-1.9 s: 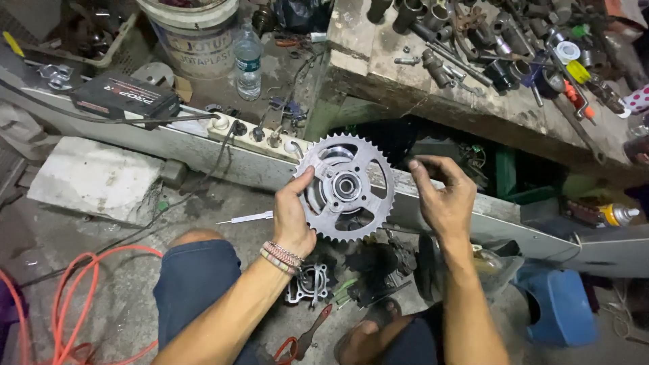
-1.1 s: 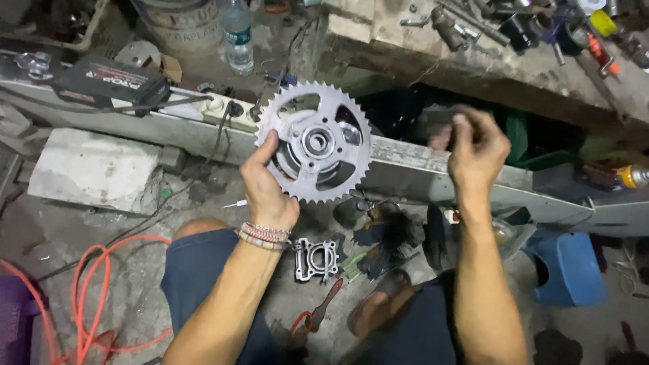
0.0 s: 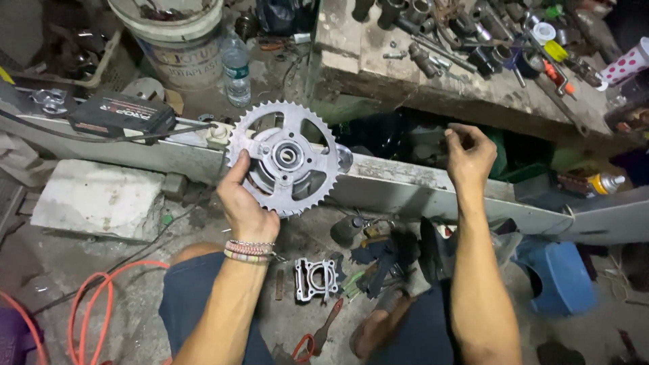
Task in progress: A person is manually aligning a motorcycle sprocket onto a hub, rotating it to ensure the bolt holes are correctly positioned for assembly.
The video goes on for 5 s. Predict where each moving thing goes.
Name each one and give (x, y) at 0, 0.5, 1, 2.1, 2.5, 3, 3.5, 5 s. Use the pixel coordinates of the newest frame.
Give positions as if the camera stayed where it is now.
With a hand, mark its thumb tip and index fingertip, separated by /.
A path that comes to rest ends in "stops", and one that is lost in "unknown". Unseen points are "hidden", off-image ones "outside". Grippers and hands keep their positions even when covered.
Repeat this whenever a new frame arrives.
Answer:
silver sprocket with hub: (283, 158) (294, 160) (300, 165) (355, 209) (352, 205) (343, 203) stops
small steel nut: (393, 44) (393, 44) hidden (349, 194) (342, 191) (332, 190) (337, 188) (338, 185)
left hand: (245, 148)/(252, 143) (254, 157)/(261, 147) (262, 158)/(274, 147) (351, 181)/(343, 184) (342, 181)/(337, 182) (333, 177)/(331, 182) (327, 179)/(326, 180) (329, 173)/(326, 174)
right hand: (450, 133)/(451, 127) (462, 58)/(460, 49) (393, 44)/(407, 45) (349, 200)/(345, 191) (343, 192)/(355, 193) (336, 191)/(343, 189) (351, 192)/(357, 195) (343, 191)/(339, 182)

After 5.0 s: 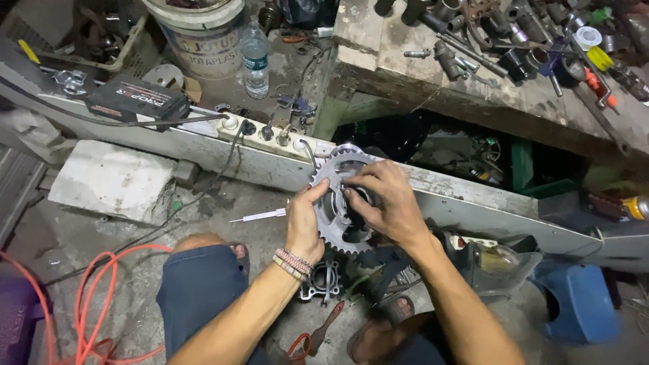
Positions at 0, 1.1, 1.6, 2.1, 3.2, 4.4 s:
silver sprocket with hub: (348, 203) (334, 177) (328, 168) (330, 170) (370, 181) (367, 183)
small steel nut: (342, 188) (319, 162) (312, 156) (315, 158) (355, 165) (345, 172)
short silver bolt: (417, 54) (417, 54) (424, 53) (413, 123) (432, 170) (431, 163)
left hand: (334, 173)/(332, 174) (298, 157)/(312, 157) (284, 157)/(301, 148) (302, 157)/(305, 153) (362, 185)/(348, 171) (365, 184)/(344, 172)
right hand: (348, 193)/(345, 184) (441, 126)/(440, 125) (449, 65)/(429, 40) (412, 129)/(414, 129) (425, 175)/(417, 171) (427, 170)/(424, 164)

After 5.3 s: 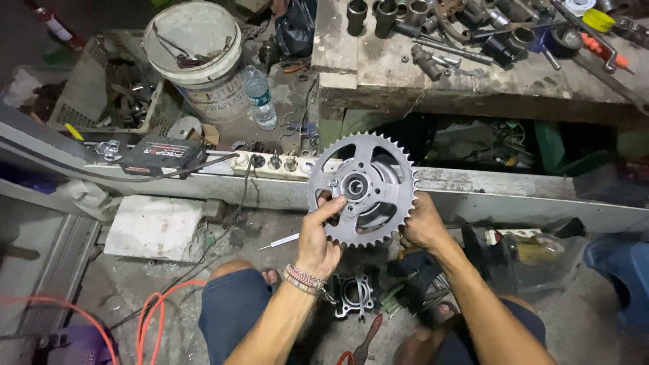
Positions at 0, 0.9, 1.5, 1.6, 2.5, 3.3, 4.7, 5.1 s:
silver sprocket with hub: (362, 190) (362, 189) (367, 191) (368, 191) (367, 189) (375, 190) (380, 198) (392, 200)
small steel nut: (335, 182) (332, 182) (337, 184) (338, 183) (338, 183) (345, 181) (362, 190) (373, 195)
left hand: (340, 202)/(331, 194) (346, 189)/(340, 188) (348, 194)/(338, 202) (349, 192)/(338, 201) (341, 198)/(330, 208) (352, 190)/(343, 186) (364, 212)/(354, 191) (385, 214)/(368, 196)
right hand: (385, 211)/(390, 196) (389, 216)/(396, 209) (392, 224)/(393, 215) (393, 226)/(394, 216) (392, 231)/(387, 220) (389, 219)/(383, 205) (397, 238)/(392, 211) (406, 239)/(396, 239)

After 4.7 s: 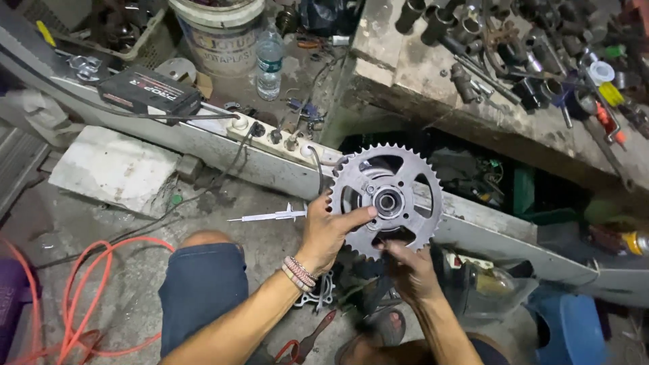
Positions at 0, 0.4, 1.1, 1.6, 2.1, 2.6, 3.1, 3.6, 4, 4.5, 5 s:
silver sprocket with hub: (386, 202) (401, 207) (388, 209) (392, 212) (395, 212) (399, 214) (399, 214) (393, 219) stops
small steel nut: (370, 190) (383, 197) (368, 197) (375, 202) (377, 201) (380, 201) (379, 202) (373, 207) stops
left hand: (375, 212)/(366, 188) (399, 221)/(381, 198) (389, 215)/(370, 200) (397, 222)/(375, 187) (394, 225)/(374, 185) (406, 232)/(397, 205) (398, 233)/(387, 193) (387, 238)/(376, 195) (386, 239)/(375, 195) (393, 237)/(377, 196) (391, 235)/(374, 202)
right hand: (389, 244)/(389, 217) (401, 248)/(389, 245) (379, 246)/(381, 220) (383, 241)/(395, 207) (392, 236)/(400, 202) (391, 239)/(400, 204) (394, 239)/(400, 204) (386, 249)/(394, 210) (382, 257)/(390, 218) (382, 246)/(392, 211) (384, 232)/(387, 206)

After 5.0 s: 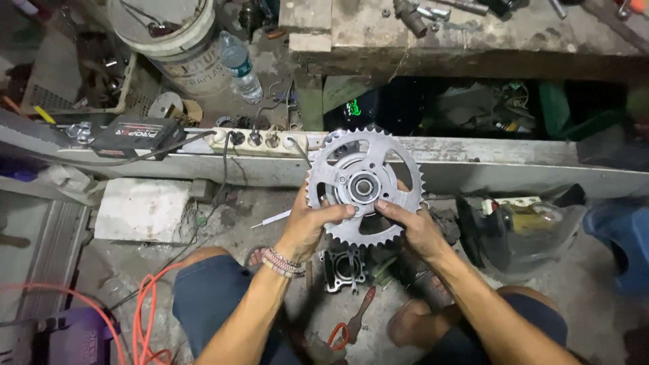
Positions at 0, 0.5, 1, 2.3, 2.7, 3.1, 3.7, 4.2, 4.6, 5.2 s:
silver sprocket with hub: (364, 187) (368, 183) (364, 182) (366, 184) (369, 183) (369, 181) (359, 177) (351, 178) (319, 167) (304, 155)
small steel nut: (342, 179) (345, 175) (341, 173) (344, 173) (345, 174) (348, 170) (336, 164) (330, 166) (298, 155) (285, 142)
small steel nut: (386, 13) (386, 13) (386, 13) (386, 13) (386, 13) (386, 13) (386, 13) (386, 13) (386, 13) (362, 88)
left hand: (362, 208)/(341, 177) (364, 201)/(343, 183) (364, 200)/(347, 175) (359, 196)/(347, 171) (361, 193)/(351, 177) (368, 181)/(350, 177) (342, 181)/(340, 173) (340, 177)/(327, 167) (305, 169)/(297, 163) (289, 163)/(287, 160)
right hand: (362, 205)/(368, 176) (366, 200)/(373, 177) (368, 199)/(368, 183) (364, 220)/(367, 186) (366, 220)/(370, 189) (364, 209)/(368, 185) (350, 209)/(355, 185) (343, 212)/(350, 192) (394, 136)/(403, 131) (430, 8)/(415, 1)

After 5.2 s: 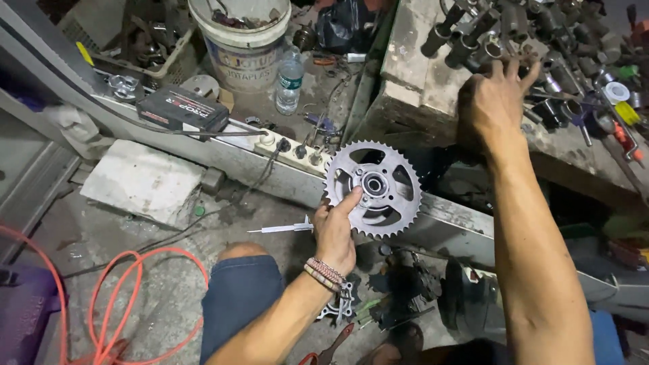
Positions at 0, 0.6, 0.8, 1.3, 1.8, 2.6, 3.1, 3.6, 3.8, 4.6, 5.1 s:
silver sprocket with hub: (373, 189) (381, 206) (387, 215) (393, 221) (392, 225) (393, 223) (396, 224) (398, 223) (398, 223) (401, 225) (407, 226)
small steel nut: (360, 171) (373, 191) (383, 197) (390, 206) (392, 206) (392, 205) (396, 206) (398, 206) (399, 206) (399, 206) (409, 201)
small steel nut: (442, 151) (407, 206) (394, 226) (393, 230) (391, 234) (395, 233) (396, 234) (396, 234) (395, 234) (391, 233) (395, 220)
left hand: (360, 191)/(353, 187) (380, 199)/(356, 196) (382, 209)/(362, 205) (399, 208)/(362, 206) (392, 211)/(368, 205) (388, 212)/(369, 205) (391, 211)/(372, 205) (391, 212)/(377, 206) (393, 209)/(379, 202) (386, 211)/(376, 205) (399, 188)/(395, 199)
right hand: (487, 99)/(475, 89) (400, 225)/(397, 215) (396, 231)/(391, 219) (401, 240)/(390, 227) (393, 234)/(389, 228) (395, 239)/(392, 229) (394, 243)/(396, 225) (387, 242)/(395, 226) (393, 236)/(390, 228) (443, 204)/(449, 199) (435, 208)/(424, 226)

